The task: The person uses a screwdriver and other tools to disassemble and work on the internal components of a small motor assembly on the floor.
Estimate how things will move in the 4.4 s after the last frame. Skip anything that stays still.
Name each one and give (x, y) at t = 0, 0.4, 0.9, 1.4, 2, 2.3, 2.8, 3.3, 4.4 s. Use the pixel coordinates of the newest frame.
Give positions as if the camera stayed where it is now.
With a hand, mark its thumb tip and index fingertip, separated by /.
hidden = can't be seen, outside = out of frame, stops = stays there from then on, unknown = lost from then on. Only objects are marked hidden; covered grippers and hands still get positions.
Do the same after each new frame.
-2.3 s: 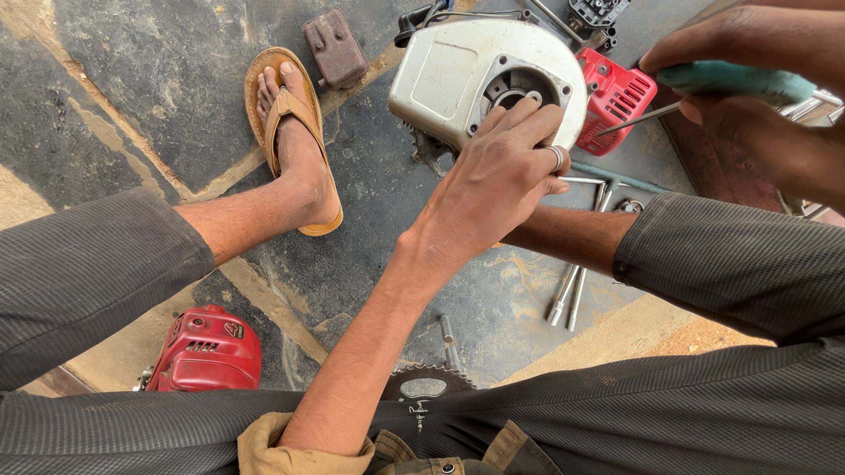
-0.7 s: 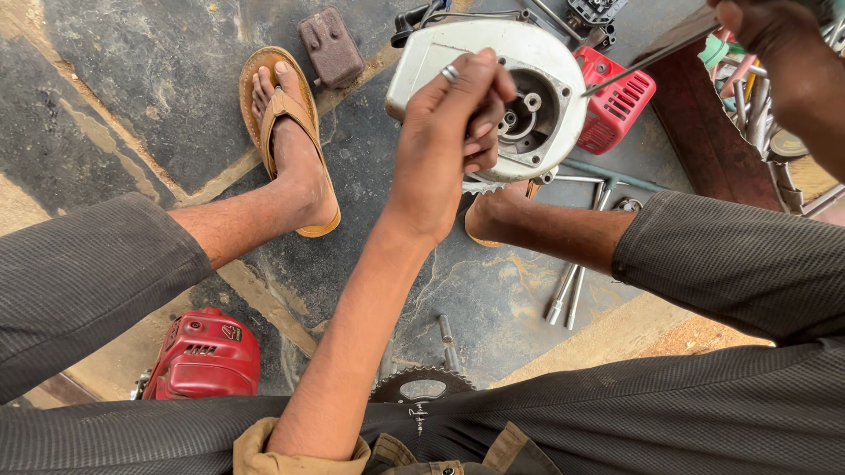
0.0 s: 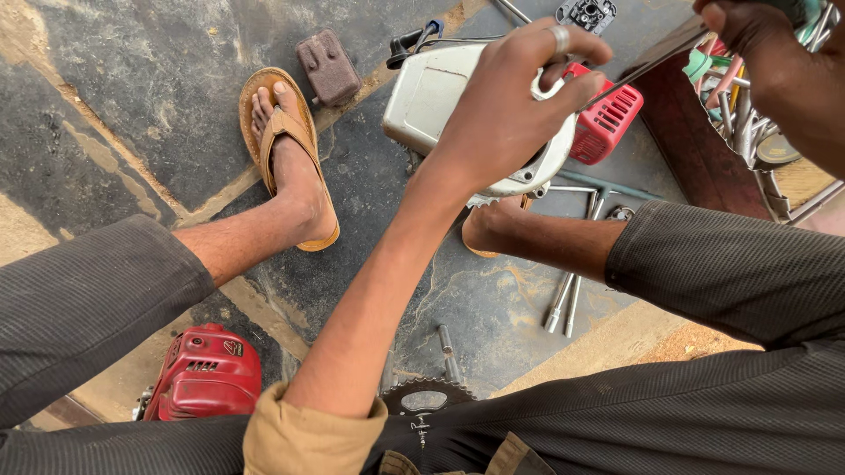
teal T-handle screwdriver: (713, 24) (704, 16) (735, 64) (680, 81) (702, 67) (695, 73) (661, 52) (656, 66) (655, 28)
left hand: (596, 77)/(597, 54) (646, 77)/(634, 64) (661, 113)/(624, 88) (639, 106)/(603, 86) (644, 100)/(641, 79) (662, 110)/(619, 85) (627, 105)/(615, 77) (620, 106)/(609, 89) (652, 99)/(592, 79)
right hand: (714, 25)/(698, 24) (712, 23)/(689, 25) (714, 87)/(711, 92) (709, 89)/(710, 93) (683, 138)/(695, 95) (672, 179)/(659, 106) (678, 202)/(653, 172) (577, 132)/(585, 122) (573, 128)/(576, 90)

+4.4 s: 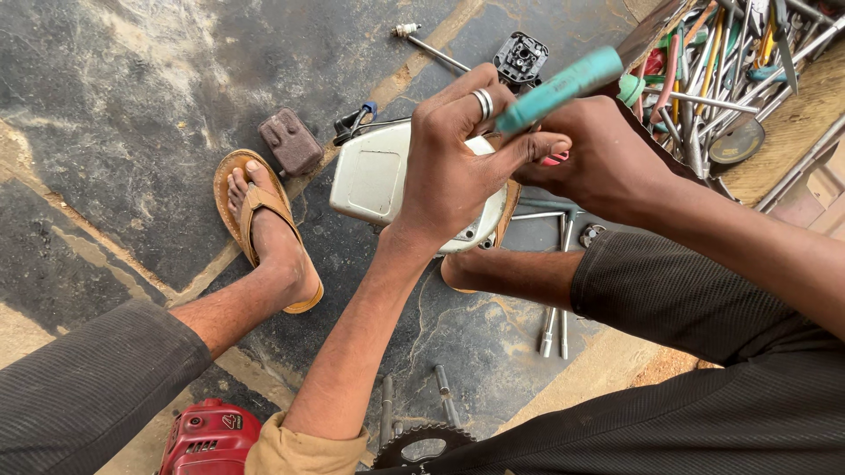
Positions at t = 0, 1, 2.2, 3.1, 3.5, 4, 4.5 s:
teal T-handle screwdriver: (557, 92) (393, 25) (461, 44) (456, 55) (451, 50) (436, 70) (460, 60)
silver engine housing cover: (399, 178) (399, 178) (399, 178) (399, 178) (399, 178) (451, 202) (446, 206)
left hand: (568, 152)/(514, 140) (432, 54)/(443, 70) (472, 101)/(464, 70) (476, 98)/(449, 88) (469, 97)/(469, 84) (484, 100)/(434, 108) (481, 95)/(453, 99)
right hand: (515, 173)/(513, 138) (542, 75)/(503, 94) (534, 94)/(502, 98) (519, 123)/(497, 128) (503, 114)/(493, 116) (452, 130)/(461, 123) (455, 123)/(449, 113)

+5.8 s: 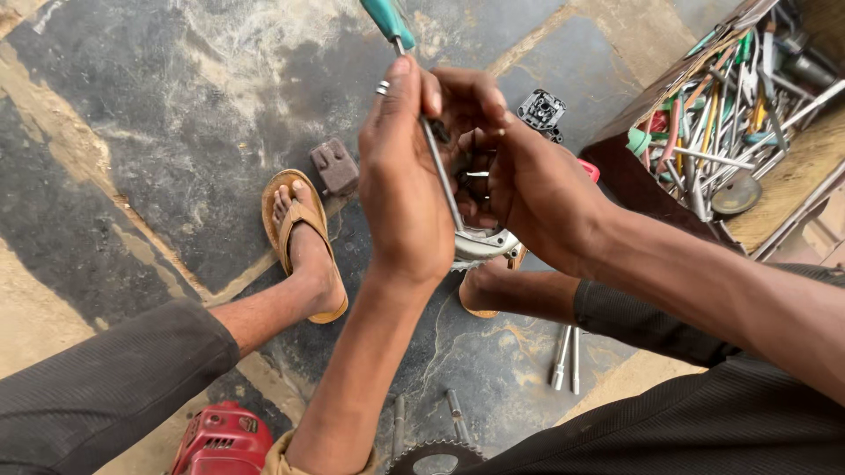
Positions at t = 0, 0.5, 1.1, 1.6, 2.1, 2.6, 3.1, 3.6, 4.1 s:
teal T-handle screwdriver: (395, 37) (397, 39) (374, 42) (436, 67) (444, 62) (361, 71) (271, 130) (263, 106) (275, 99)
red vented plastic cover: (588, 170) (588, 170) (588, 170) (588, 170) (556, 148) (562, 45) (531, 29) (514, 27) (514, 27)
left hand: (391, 63)/(431, 119) (395, 76)/(441, 127) (392, 91)/(412, 79) (431, 102)/(431, 95) (441, 89)/(437, 83) (392, 107)/(392, 96) (314, 156)/(306, 141) (309, 128)/(303, 115) (316, 123)/(311, 111)
right hand: (498, 112)/(463, 145) (470, 122)/(452, 153) (650, 40)/(641, 43) (521, 126)/(517, 126) (549, 187)/(585, 155) (567, 81)/(591, 58) (526, 67)/(526, 46) (502, 16)/(501, 7) (479, 28)/(466, 22)

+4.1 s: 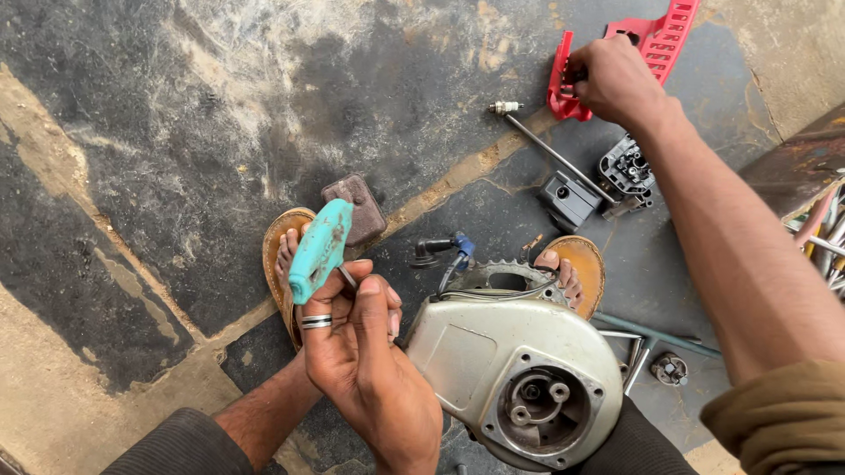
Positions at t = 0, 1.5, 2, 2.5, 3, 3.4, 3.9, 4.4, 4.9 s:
teal T-handle screwdriver: (322, 251) (392, 263) (406, 273) (385, 271) (369, 273) (358, 266) (314, 280) (347, 283) (409, 268)
silver engine housing cover: (515, 376) (446, 398) (442, 423) outside (830, 409) (642, 374) (637, 352) outside outside
small engine block with flywheel: (535, 400) (481, 376) (462, 391) (438, 342) (493, 375) (493, 375) (493, 375) (493, 375) (513, 370)
left hand: (369, 286)/(365, 265) (402, 282)/(401, 279) (417, 285)/(423, 290) (402, 282)/(418, 299) (394, 284)/(396, 287) (386, 290)/(389, 268) (337, 314)/(348, 284) (380, 306)/(375, 293) (437, 285)/(427, 286)
right hand: (583, 83)/(568, 70) (473, 463)/(480, 307) (481, 442)/(493, 307) outside/(461, 349) (640, 404)/(668, 284) (638, 375)/(673, 304) (635, 345)/(670, 278) (686, 350)/(682, 290) (532, 472)/(538, 328)

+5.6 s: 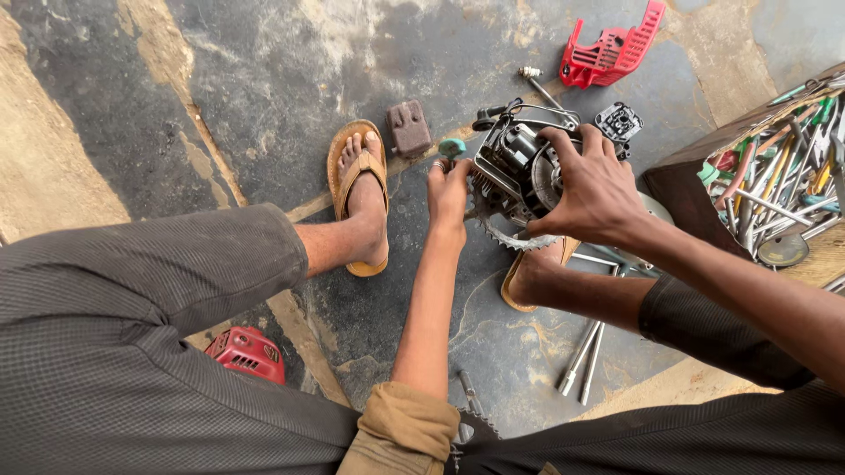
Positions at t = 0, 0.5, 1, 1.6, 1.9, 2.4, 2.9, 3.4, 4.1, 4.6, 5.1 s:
teal T-handle screwdriver: (452, 149) (452, 128) (479, 93) (538, 131) (530, 126) (514, 138) (554, 109) (605, 117) (586, 179) (587, 203) (572, 184)
small engine block with flywheel: (531, 165) (529, 150) (544, 134) (566, 151) (555, 154) (537, 177) (539, 175) (529, 157) (517, 150) (522, 154) (523, 157)
left hand: (467, 161)/(465, 165) (457, 140)/(466, 143) (534, 162)/(507, 119) (567, 195)/(542, 128) (553, 199)/(528, 128) (523, 213)/(512, 134) (541, 158)/(543, 139) (541, 132)/(552, 107) (525, 121)/(540, 109) stops
right hand: (529, 235)/(546, 130) (557, 218)/(552, 121) (581, 214)/(576, 106) (567, 223)/(589, 117) (621, 196)/(608, 130) (589, 131)/(588, 113) (543, 136)/(538, 98) (584, 147)/(593, 101) (582, 188)/(581, 156) (587, 224)/(594, 192) (569, 214)/(579, 185)

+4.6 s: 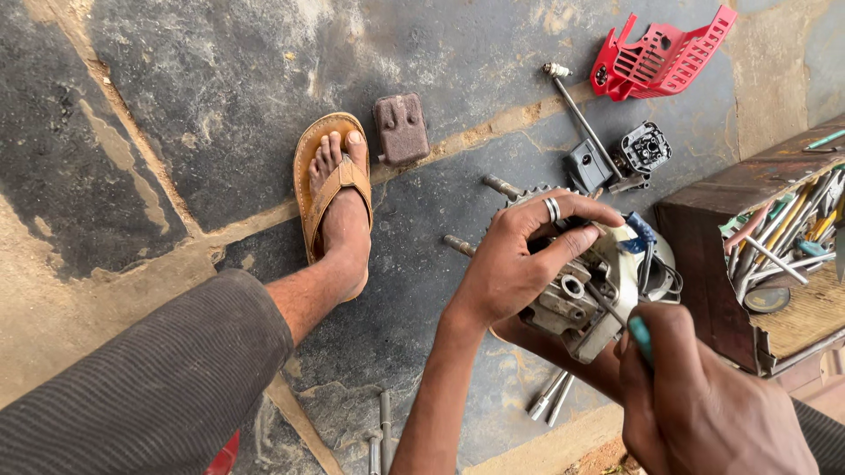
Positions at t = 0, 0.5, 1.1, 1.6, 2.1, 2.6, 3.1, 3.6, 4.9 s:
teal T-handle screwdriver: (639, 334) (628, 310) (625, 252) (618, 270) (612, 289) (605, 308) (564, 318) (606, 303) (612, 297)
small engine block with flywheel: (585, 284) (582, 279) (599, 254) (598, 287) (594, 283) (612, 242) (606, 246) (625, 280) (625, 280)
left hand: (593, 235)/(615, 223) (590, 231)/(615, 222) (632, 344)/(595, 229) (623, 326)/(602, 259) (610, 323)/(604, 279) (586, 331)/(617, 260) (600, 336)/(620, 260) (620, 293)/(641, 284) (626, 295)/(633, 294)
right hand: (633, 361)/(650, 323) (616, 347)/(637, 315) (631, 288)/(657, 278) (621, 285)/(628, 271) (608, 287)/(623, 281) (646, 370)/(568, 305) (595, 408)/(556, 295) (771, 334)/(723, 294) (738, 303)/(722, 259)

